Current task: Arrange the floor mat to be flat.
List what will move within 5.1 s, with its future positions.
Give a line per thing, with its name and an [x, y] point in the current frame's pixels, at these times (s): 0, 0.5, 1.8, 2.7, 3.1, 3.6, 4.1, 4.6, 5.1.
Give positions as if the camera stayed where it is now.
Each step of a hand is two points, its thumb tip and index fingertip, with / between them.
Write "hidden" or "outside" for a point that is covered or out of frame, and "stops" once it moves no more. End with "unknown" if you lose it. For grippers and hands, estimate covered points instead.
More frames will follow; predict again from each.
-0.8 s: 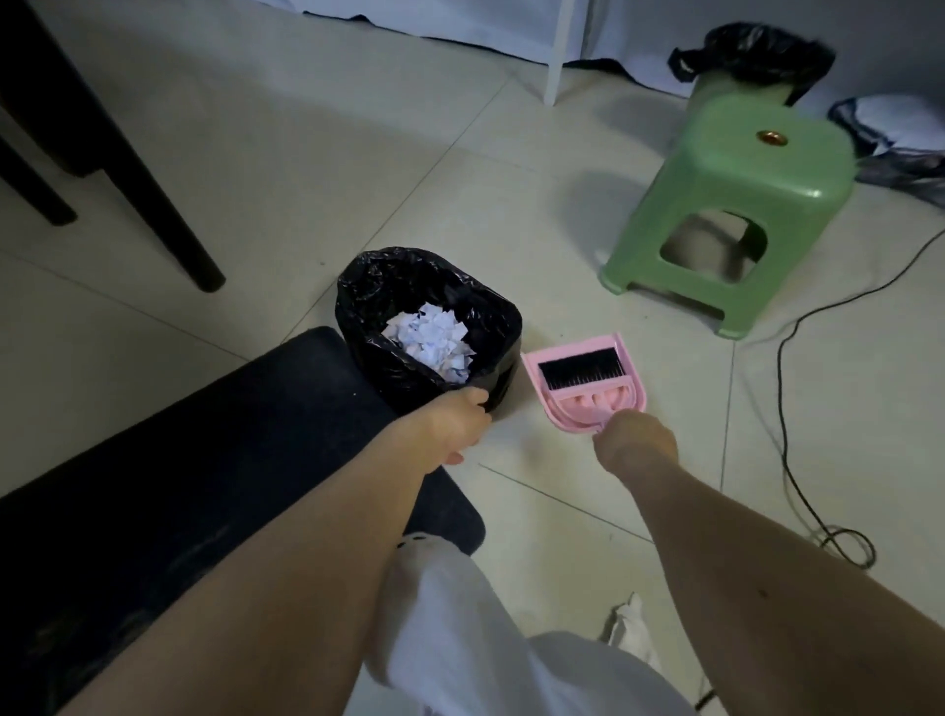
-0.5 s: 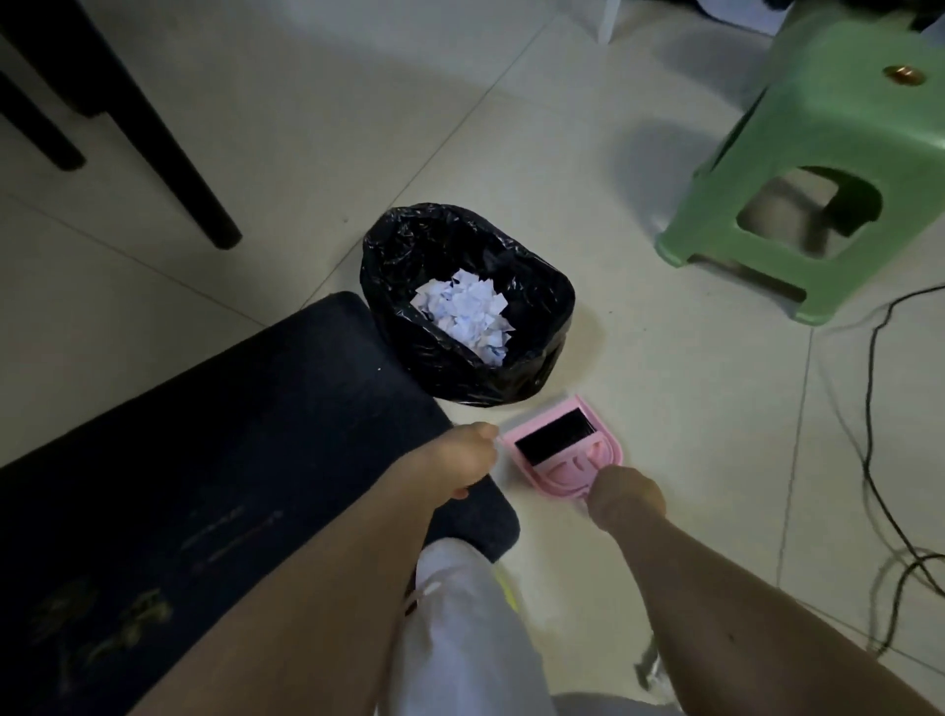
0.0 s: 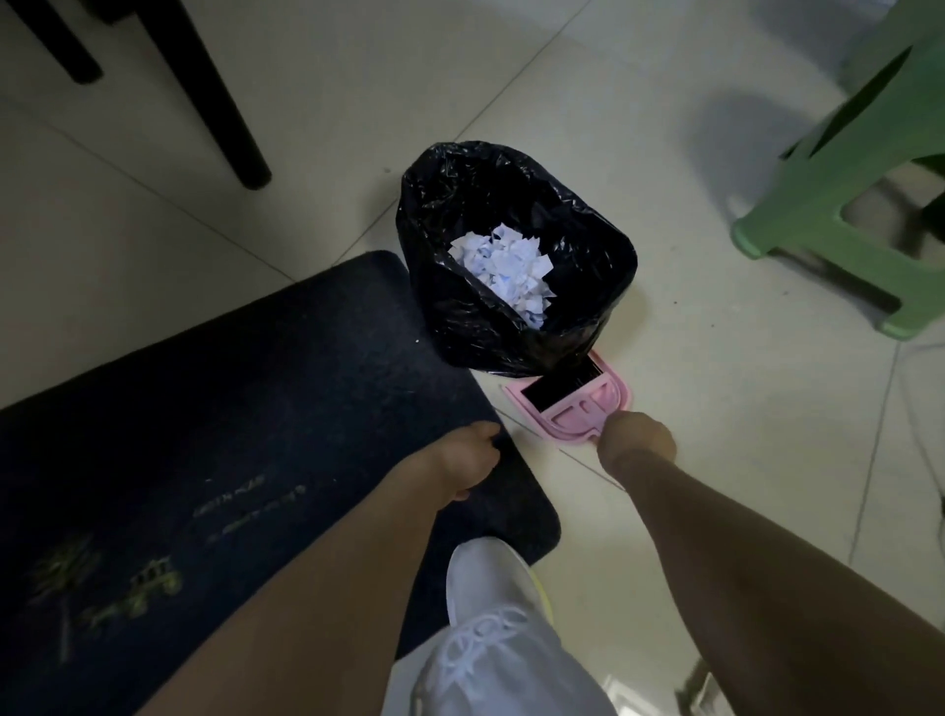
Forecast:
pink dustpan with brush: [570, 399] [533, 388] hidden [380, 445] hidden hidden hidden hidden hidden
dark floor mat with gold tree and carriage print: [177, 517] [177, 517] outside outside outside outside outside outside outside
left hand: [491, 448]/[498, 421] [392, 471]/[391, 448] [158, 559]/[120, 552] outside outside outside outside outside outside
right hand: [612, 435]/[618, 429] [534, 423]/[546, 401] [242, 493]/[254, 430] [151, 553]/[166, 462] [152, 553]/[161, 462] [160, 547]/[164, 460] [148, 551]/[140, 471] [154, 467]/[141, 407] [179, 453]/[160, 394]

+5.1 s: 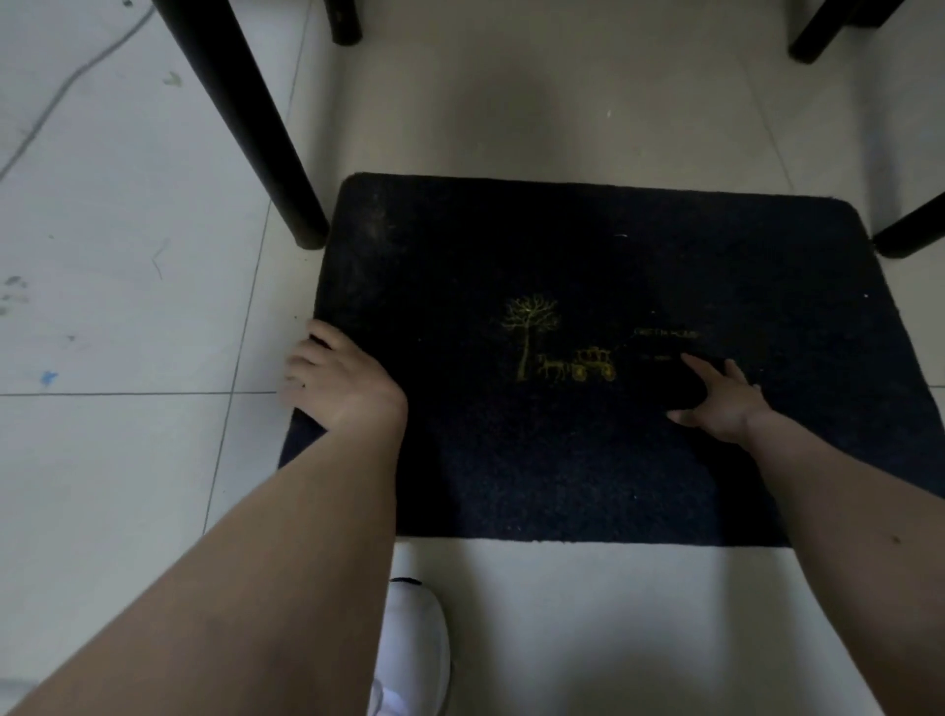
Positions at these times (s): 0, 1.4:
left hand: [356, 369]/[301, 326] [450, 402]/[396, 381]

